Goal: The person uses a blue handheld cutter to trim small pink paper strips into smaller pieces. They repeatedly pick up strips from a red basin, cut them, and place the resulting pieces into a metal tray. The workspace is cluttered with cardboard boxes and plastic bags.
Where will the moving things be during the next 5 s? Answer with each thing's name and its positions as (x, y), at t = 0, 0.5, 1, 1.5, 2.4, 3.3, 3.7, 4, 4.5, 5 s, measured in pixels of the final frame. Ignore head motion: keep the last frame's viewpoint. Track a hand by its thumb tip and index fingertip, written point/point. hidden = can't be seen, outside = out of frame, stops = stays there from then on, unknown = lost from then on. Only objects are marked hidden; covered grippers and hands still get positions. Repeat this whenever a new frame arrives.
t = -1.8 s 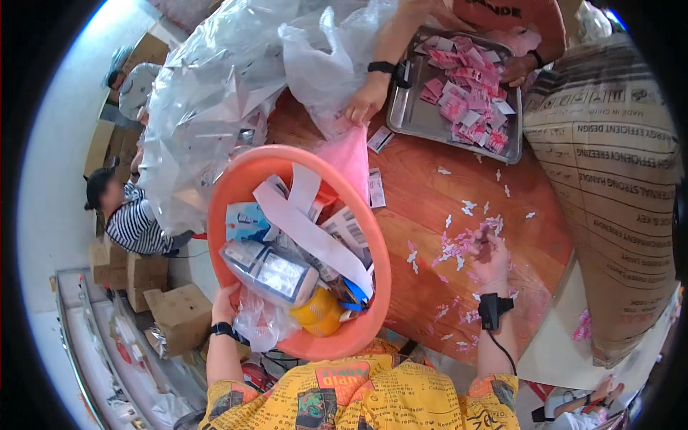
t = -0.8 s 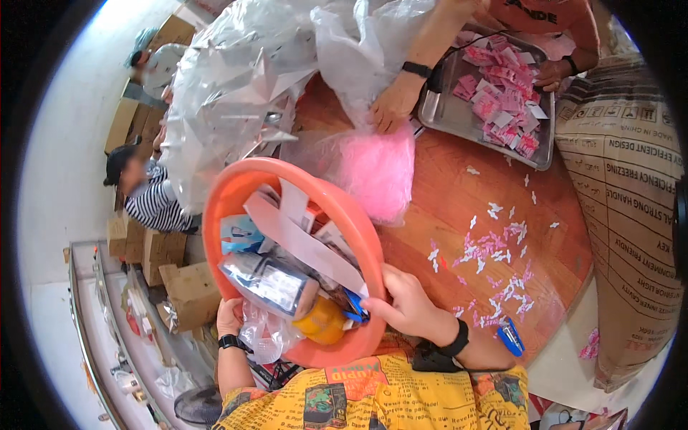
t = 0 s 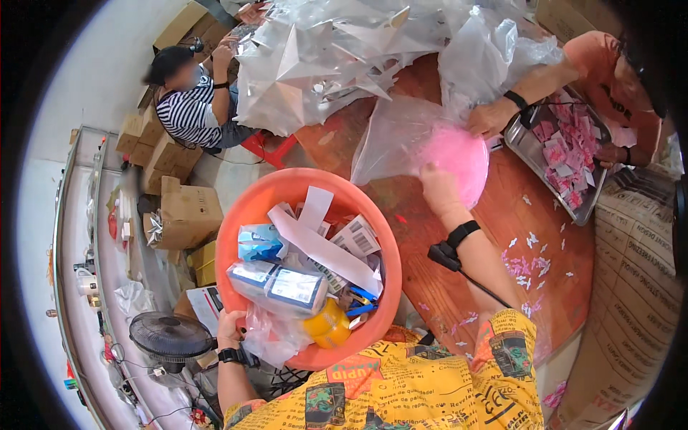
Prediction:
orange plastic basin of supplies: (308, 269) (339, 225) (353, 206) (359, 200) (355, 207) stops
clear bag of pink material: (439, 157) (582, 124) (658, 315) stops
small white staple box: (474, 182) (474, 182) (473, 184) (503, 200) (478, 315) (429, 388) (424, 412) (420, 406) (423, 398) (439, 375)
left hand: (242, 313)/(243, 301) (253, 257)/(256, 246) (258, 215)/(264, 203) (262, 203)/(266, 196) (224, 204)/(218, 185) (444, 363)/(463, 342) (450, 375)/(469, 357) (448, 367)/(465, 353) (444, 355)/(462, 347) (443, 352)/(460, 342)
right hand: (425, 176)/(425, 172) (616, 167)/(615, 170) (469, 191)/(493, 185) (494, 211)/(513, 198) (472, 291)/(503, 276) (488, 375)/(487, 354) (477, 377)/(485, 366) (463, 377)/(468, 367) (465, 370)/(468, 363) (475, 366)/(472, 357)

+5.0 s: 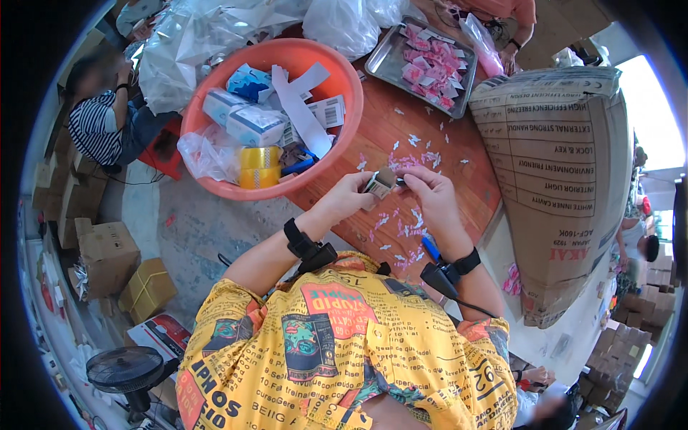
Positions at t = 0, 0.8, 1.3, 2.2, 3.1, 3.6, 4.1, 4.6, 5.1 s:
small white staple box: (381, 185) (394, 189) (391, 184) (389, 182) (393, 181) (394, 183) (393, 183) (398, 183) (402, 183)
left hand: (378, 201)/(387, 189) (397, 203)/(404, 193) (395, 196)/(403, 184) (397, 194)/(402, 184) (396, 193)/(403, 182) (397, 196)/(406, 185) (398, 195)/(406, 186) (402, 194)/(408, 186) (406, 196)/(412, 185)
right hand: (407, 182)/(400, 174) (411, 185)/(405, 177) (406, 180)/(398, 170) (404, 182)/(394, 168) (410, 180)/(412, 171) (408, 186)/(406, 174) (404, 184)/(403, 175) (412, 185)/(413, 177) (415, 189)/(417, 179)

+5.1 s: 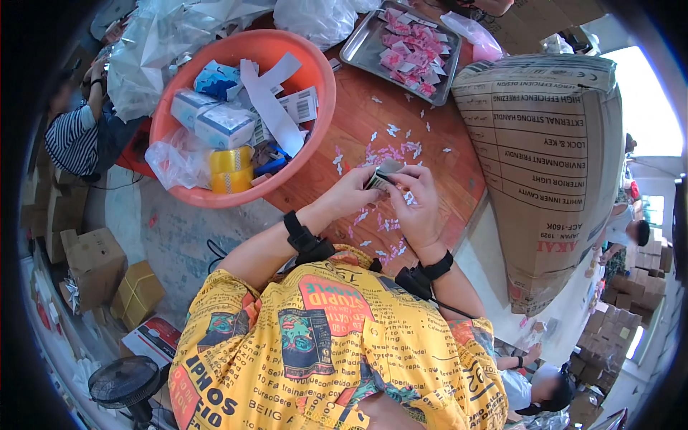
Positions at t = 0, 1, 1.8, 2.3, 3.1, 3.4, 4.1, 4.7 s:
small white staple box: (380, 181) (387, 177) (391, 190) (383, 192) (342, 162) (294, 145) (275, 163) (271, 152)
small white staple box: (334, 63) (334, 63) (334, 63) (334, 63) (334, 63) (334, 63) (335, 72) (371, 79)
left hand: (384, 193)/(391, 181) (384, 189)/(406, 168) (391, 176)/(398, 184) (383, 171)/(394, 182) (347, 147)/(351, 160) (291, 129)/(303, 136) (282, 162)/(277, 168) (275, 161)/(272, 143)
right hand: (394, 189)/(395, 178) (402, 193)/(408, 174) (403, 188)/(405, 183) (396, 182)/(398, 179) (351, 154)/(358, 152) (357, 99)/(354, 93) (344, 91)/(341, 85) (375, 88)/(381, 78)

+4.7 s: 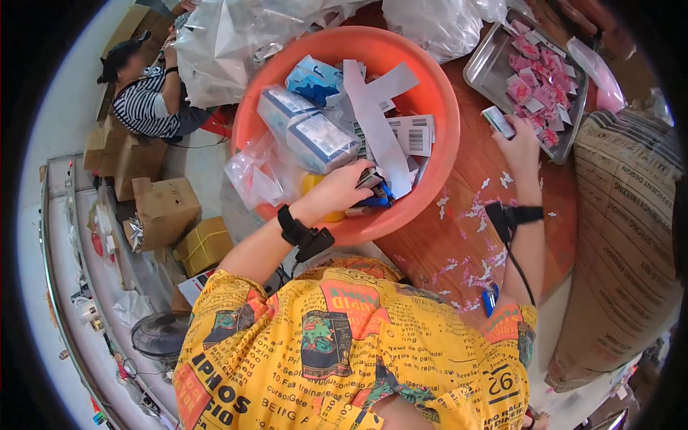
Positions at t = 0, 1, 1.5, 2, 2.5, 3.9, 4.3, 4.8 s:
small white staple box: (498, 121) (410, 113) hidden hidden hidden hidden hidden hidden
pink packet with white label: hidden hidden hidden hidden hidden (542, 56) (552, 74) (555, 116)
left hand: (372, 191)/(372, 167) (406, 116)/(405, 103) (433, 175)/(445, 162) (456, 217)/(468, 215) (458, 223)/(466, 220) (518, 169)/(525, 168) (510, 145)/(517, 127) (548, 128)/(548, 100)
right hand: (499, 131)/(507, 118) (507, 205)/(510, 191) (514, 131)/(520, 127) (524, 158)/(526, 155) (524, 165)/(525, 160) (558, 56)/(551, 59) (545, 70)/(540, 73) (568, 111)/(561, 116)

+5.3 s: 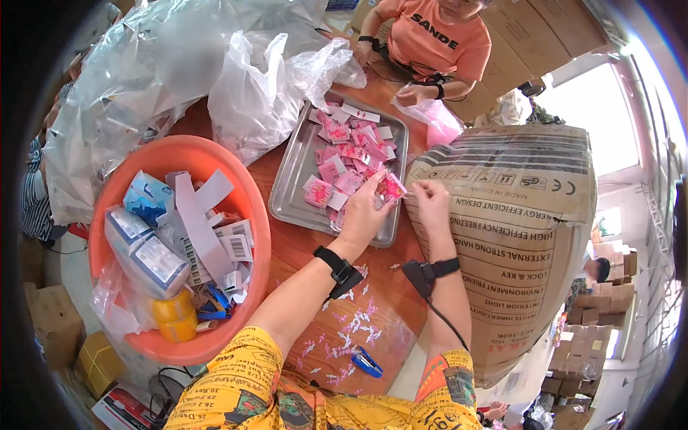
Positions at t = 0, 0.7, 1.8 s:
pink packet with white label: (392, 187) (406, 194) (380, 228)
left hand: (393, 205)/(384, 172) (404, 208)/(404, 179) (378, 216)/(374, 223)
right hand: (410, 185)/(411, 183) (420, 193)/(418, 188) (389, 227)/(387, 226)

